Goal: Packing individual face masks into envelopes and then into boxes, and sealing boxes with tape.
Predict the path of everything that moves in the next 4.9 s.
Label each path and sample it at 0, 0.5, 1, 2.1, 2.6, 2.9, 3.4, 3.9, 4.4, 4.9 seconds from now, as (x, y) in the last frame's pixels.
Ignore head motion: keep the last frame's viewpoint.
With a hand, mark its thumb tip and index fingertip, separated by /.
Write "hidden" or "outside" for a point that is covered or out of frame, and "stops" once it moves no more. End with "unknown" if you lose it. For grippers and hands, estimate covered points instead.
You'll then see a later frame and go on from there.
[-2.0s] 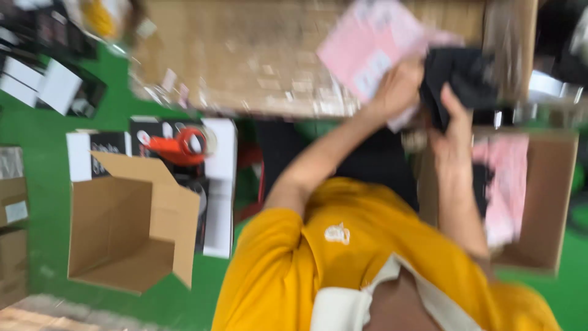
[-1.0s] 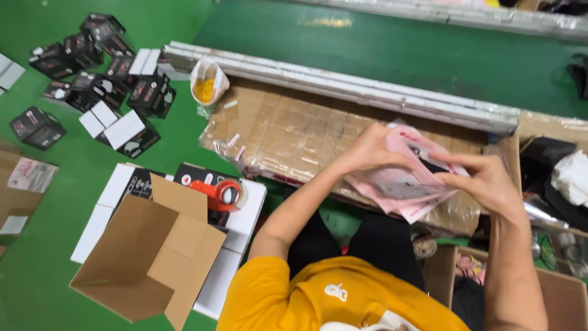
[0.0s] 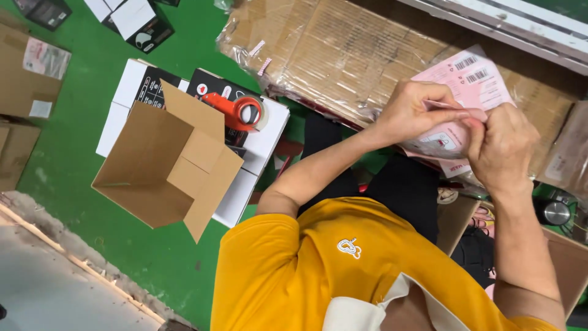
pink mask pouch: (441, 133) (438, 128) (435, 119) (336, 68) stops
bunch of black masks: hidden hidden hidden hidden hidden (479, 128) (466, 147) (475, 132) (529, 138) (497, 126)
left hand: (460, 114)/(457, 108) (447, 109)/(443, 103) (434, 102)/(430, 97) (313, 34)/(285, 4) (437, 106)/(431, 5) (454, 142)/(461, 96) (455, 172)/(459, 104) (459, 135)/(456, 90) (409, 107)/(434, 95) (480, 140)/(481, 96)
right hand: (466, 116)/(484, 123) (454, 111)/(472, 117) (445, 108)/(462, 112) unknown

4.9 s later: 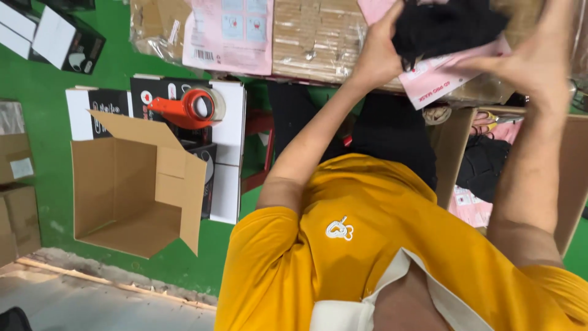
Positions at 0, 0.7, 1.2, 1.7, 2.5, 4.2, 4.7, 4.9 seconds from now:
pink mask pouch: (439, 74) (414, 41) (405, 37) (428, 31) (449, 67) (253, 13) stops
bunch of black masks: (448, 29) (535, 61) (529, 75) (509, 36) hidden hidden hidden hidden
bunch of black masks: hidden hidden hidden hidden hidden outside (433, 27) (434, 50)
left hand: (434, 54)/outside (457, 63)/(453, 46) (440, 61)/(438, 53) (464, 34)/outside (458, 58)/(467, 35) (363, 7)/outside (415, 70)/outside (425, 78)/outside
right hand: (450, 57)/outside (546, 49)/(549, 36) (500, 93)/(535, 66) (495, 40)/(529, 17) (482, 73)/(479, 47) outside (431, 68)/outside (437, 61)/(462, 25)

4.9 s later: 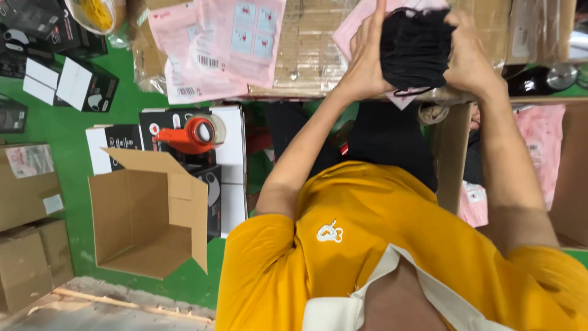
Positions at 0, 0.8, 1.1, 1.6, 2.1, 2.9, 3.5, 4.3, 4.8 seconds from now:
pink mask pouch: (358, 32) (358, 32) (358, 32) (358, 32) (358, 32) (382, 43) (401, 26) (381, 50) (373, 57)
bunch of black masks: (416, 49) (518, 105) (446, 32) (448, 40) (426, 33) (524, 36) (464, 37) (420, 22) hidden
left hand: (411, 76)/outside (364, 92)/(364, 9) (347, 47)/(370, 14) (418, 81)/(406, 17) (408, 63)/(403, 39) (437, 50)/(426, 41) (415, 33)/(415, 11) (399, 51)/(401, 0) (391, 34)/(387, 21)
right hand: (423, 58)/(442, 21) (494, 36)/(499, 10) (490, 24)/(494, 4) (472, 29)/(483, 10) (447, 61)/outside (510, 32)/(542, 8) (449, 45)/(485, 25) (432, 49)/(431, 21) (405, 34)/(419, 35)

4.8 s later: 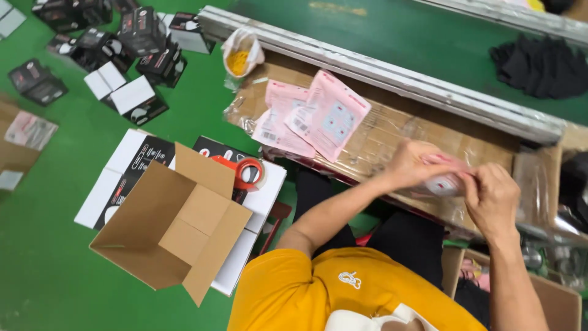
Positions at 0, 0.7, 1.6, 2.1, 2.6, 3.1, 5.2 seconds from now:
pink mask pouch: (439, 177) (338, 126) (331, 93) stops
stack of pink pouches: hidden hidden (547, 307) (494, 310) (472, 302) outside (508, 160)
left hand: (451, 169)/(450, 160) (366, 93)/(346, 69) (466, 91)/(487, 45) (474, 87)/(504, 34) (471, 91)/(510, 36) (498, 180)/(507, 153) (490, 151)/(483, 138)
right hand: (461, 173)/(470, 177) (351, 151)/(366, 125) (489, 298)/(493, 295) (495, 323)/outside (471, 301)/(476, 309) outside unknown

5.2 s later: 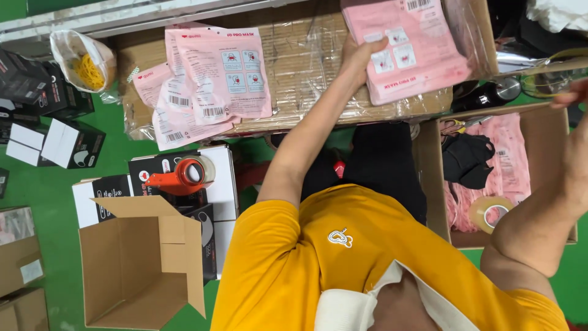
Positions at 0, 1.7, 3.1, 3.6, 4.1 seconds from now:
pink mask pouch: hidden (397, 60) (430, 66) stops
stack of pink pouches: (404, 46) (403, 62) (430, 71) stops
bunch of black masks: hidden hidden hidden (329, 74) (338, 94)
left hand: (385, 43)/(375, 29) (379, 55)/(339, 41) (82, 57)/(53, 49) (323, 97)/(297, 35) (354, 125)/(296, 74)

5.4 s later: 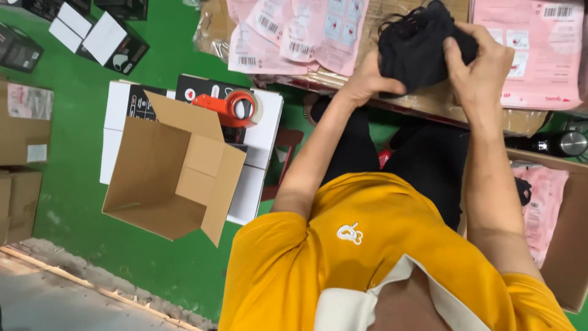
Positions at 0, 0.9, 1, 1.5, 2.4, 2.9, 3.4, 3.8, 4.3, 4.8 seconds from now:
pink mask pouch: (528, 51) (528, 51) (532, 77) (501, 66) (523, 58) (472, 100) (451, 81) (429, 73) outside outside
bunch of black masks: (423, 48) outside outside (571, 102) (573, 28) (506, 94) hidden hidden hidden hidden
left hand: (404, 81)/(410, 44) (485, 28)/(488, 37) (530, 63)/(514, 63) (522, 78)/(528, 77) (556, 37)/outside (484, 96)/(514, 31) (467, 71)/(471, 54) (425, 24)/(429, 25) outside outside
right hand: (451, 40)/(459, 27) (580, 96)/(575, 95) outside (550, 106)/(547, 108) (575, 44)/outside (494, 110)/(503, 85) (481, 81)/(498, 73) (479, 62)/(506, 38) outside outside

